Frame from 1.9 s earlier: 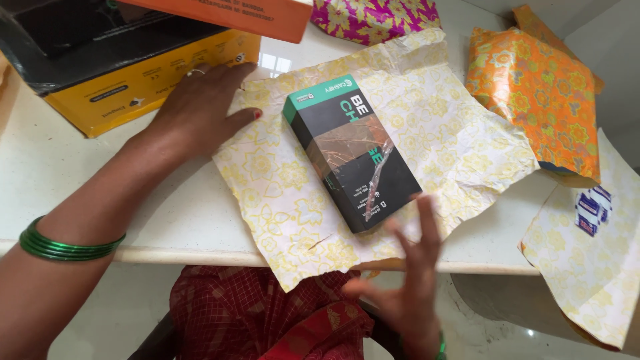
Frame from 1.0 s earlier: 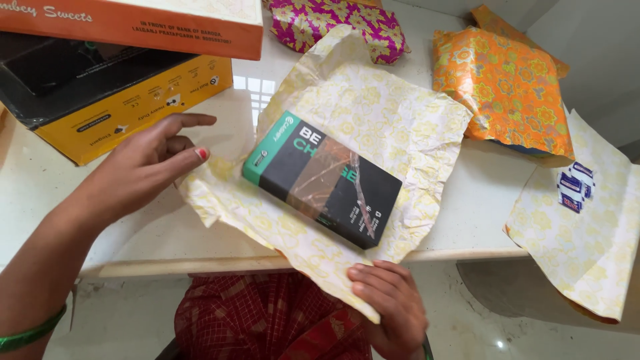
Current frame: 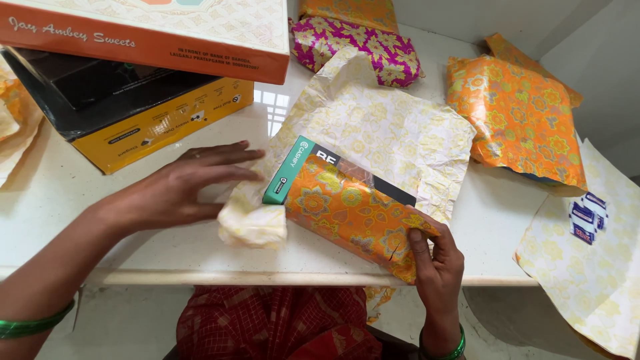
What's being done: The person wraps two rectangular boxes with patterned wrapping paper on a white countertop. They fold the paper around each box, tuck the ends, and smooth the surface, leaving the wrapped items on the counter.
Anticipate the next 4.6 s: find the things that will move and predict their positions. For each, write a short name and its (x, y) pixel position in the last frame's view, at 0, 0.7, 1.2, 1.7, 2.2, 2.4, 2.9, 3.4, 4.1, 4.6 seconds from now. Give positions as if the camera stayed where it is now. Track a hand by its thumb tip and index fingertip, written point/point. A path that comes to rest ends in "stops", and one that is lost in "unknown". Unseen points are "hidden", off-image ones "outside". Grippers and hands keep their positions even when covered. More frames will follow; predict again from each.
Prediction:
black and green Cashify box: (340, 185) (345, 171) (351, 169) (346, 166) (350, 165) (350, 164) (341, 168) (344, 167) (331, 176) (330, 178)
orange floral wrapping paper sheet: (352, 175) (364, 169) (373, 166) (369, 161) (364, 155) (364, 157) (368, 185) (378, 182) (347, 184) (362, 196)
left hand: (232, 215)/(258, 178) (261, 155)/(262, 146) (276, 139)/(273, 129) (292, 192)/(294, 171) (309, 213)/(329, 179) (313, 210)/(327, 176) (301, 180)/(282, 109) (315, 160)/(296, 114) (326, 151)/(317, 110) (324, 154)/(316, 110)
right hand: (413, 232)/(414, 213) (405, 228)/(406, 220) (404, 225)/(415, 209) (400, 226)/(409, 209) (397, 218)/(393, 206) (385, 212)/(389, 199) (346, 214)/(361, 172) (340, 210)/(353, 161) (336, 147)/(329, 121) (476, 159)/(472, 150)

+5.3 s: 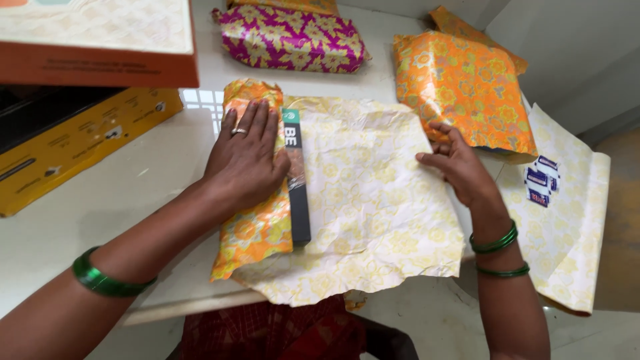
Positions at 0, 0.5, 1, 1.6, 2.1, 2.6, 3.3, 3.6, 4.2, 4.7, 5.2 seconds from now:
orange floral wrapping paper sheet: (335, 195) (350, 188) (247, 193) (258, 186) (262, 184) (244, 193) (255, 180) (268, 185) (270, 182) (273, 200) (271, 198)
Jay Ambey Sweets box: (90, 30) (90, 30) (90, 30) (90, 30) (90, 30) (90, 30) (90, 30) (90, 30) (90, 30) (90, 30) outside
left hand: (283, 153)/(270, 110) (288, 154)/(274, 109) (285, 144)/(279, 119) (285, 145)/(283, 126) (288, 144)/(289, 129) (261, 174)/(278, 172) (248, 178)/(271, 181) (253, 179)/(276, 183) (259, 180)/(282, 188) (260, 167)/(286, 175) (219, 66)/(200, 63)
right hand: (423, 159)/(431, 129) (422, 87)/(428, 36) (249, 53)/outside (293, 80)/(277, 61) (280, 91)/(275, 61) (265, 86)/(265, 54) (300, 76)/(307, 49) (307, 139)/(307, 109) (280, 134)/(291, 100) (249, 157)/(260, 115) (235, 184)/(261, 120)

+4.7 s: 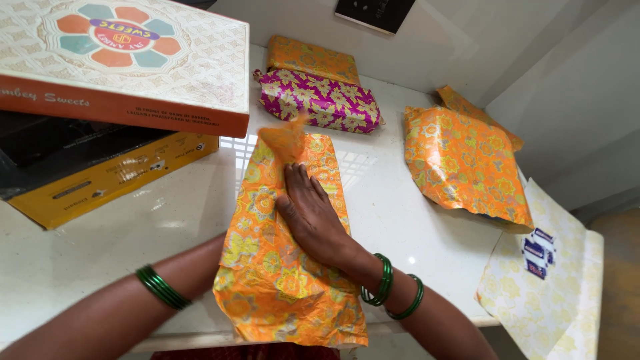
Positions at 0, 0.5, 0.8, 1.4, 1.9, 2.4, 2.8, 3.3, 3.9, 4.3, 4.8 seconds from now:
orange floral wrapping paper sheet: (290, 240) (290, 237) (287, 231) (285, 241) (285, 241) (284, 245) (284, 237) (285, 236) (333, 187) (334, 190) (334, 194)
Jay Ambey Sweets box: (120, 55) (135, 55) (131, 66) (136, 74) (58, 57) (60, 62) stops
left hand: (281, 209)/(301, 219) (265, 125)/(249, 121) (349, 204)/(349, 178) (287, 157)/(289, 139) (236, 112)/(242, 97) (303, 171)/(318, 172) (304, 175)/(316, 175) (302, 174)/(314, 175) (292, 186)/(313, 162) (290, 187)/(313, 162) (290, 188)/(311, 153)
right hand: (281, 199)/(290, 165) (262, 221)/(290, 170) (263, 221)/(270, 176) (255, 217)/(284, 166) (257, 220)/(283, 171) (253, 227)/(281, 174) (229, 285)/(247, 232) (260, 248)/(272, 228) (354, 233)/(355, 203) (353, 218)/(363, 171) (359, 208)/(356, 172)

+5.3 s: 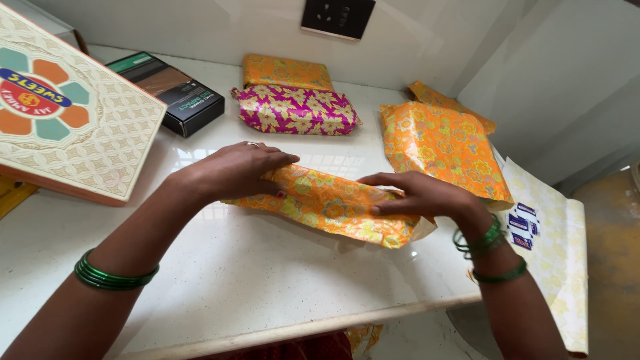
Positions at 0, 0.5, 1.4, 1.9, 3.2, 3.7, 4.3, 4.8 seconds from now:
orange floral wrapping paper sheet: (325, 203) (326, 196) (324, 178) (332, 181) (293, 198) (296, 202) stops
left hand: (282, 198)/(295, 159) (281, 192)/(294, 154) (283, 169)/(293, 134) (289, 189)/(291, 151) (276, 217)/(275, 191) (282, 219)/(276, 190) stops
right hand: (376, 211)/(363, 184) (375, 201)/(371, 167) (367, 195)/(359, 160) (386, 187)/(372, 158) (322, 195)/(303, 177) (289, 156)/(276, 135) (270, 119)/(265, 106) (286, 108)/(280, 98)

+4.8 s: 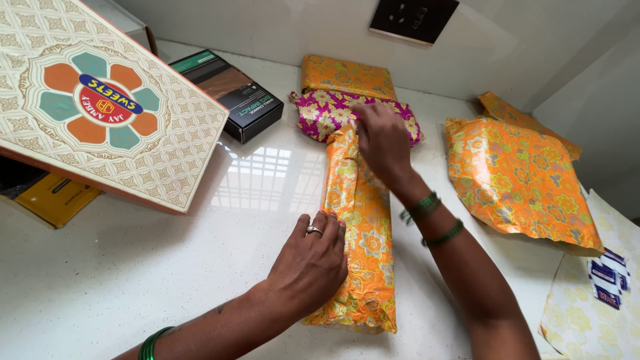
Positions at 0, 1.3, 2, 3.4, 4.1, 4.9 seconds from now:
left hand: (341, 253)/(337, 219) (341, 289)/(337, 275) (336, 288)/(340, 280) (331, 306)/(339, 295) (339, 288)/(340, 280) (335, 327)/(340, 273)
right hand: (353, 125)/(348, 113) (369, 251)/(354, 234) (378, 294)/(384, 285) (389, 311)/(381, 302) (381, 301)/(386, 296) (378, 309)/(379, 293)

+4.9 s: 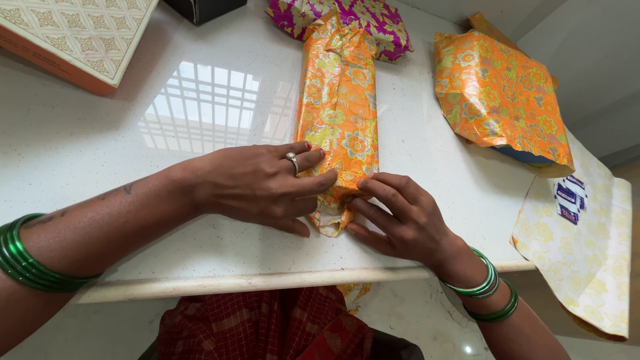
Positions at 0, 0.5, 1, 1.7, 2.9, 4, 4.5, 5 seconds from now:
orange floral wrapping paper sheet: (338, 120) (338, 114) (339, 111) (339, 108) (338, 111) (337, 112) (340, 114) (352, 136)
left hand: (306, 236)/(314, 181) (319, 202)/(313, 186) (317, 197)/(313, 186) (321, 183)/(315, 182) (319, 193)/(325, 187) (317, 185)/(311, 186) (312, 184)/(302, 193) (303, 189)/(291, 193)
right hand: (353, 220)/(356, 201) (351, 218)/(357, 198) (351, 207)/(366, 199) (355, 196)/(367, 193) (345, 197)/(349, 184) (342, 193)/(347, 186) (357, 198)/(362, 190) (340, 212)/(345, 210)

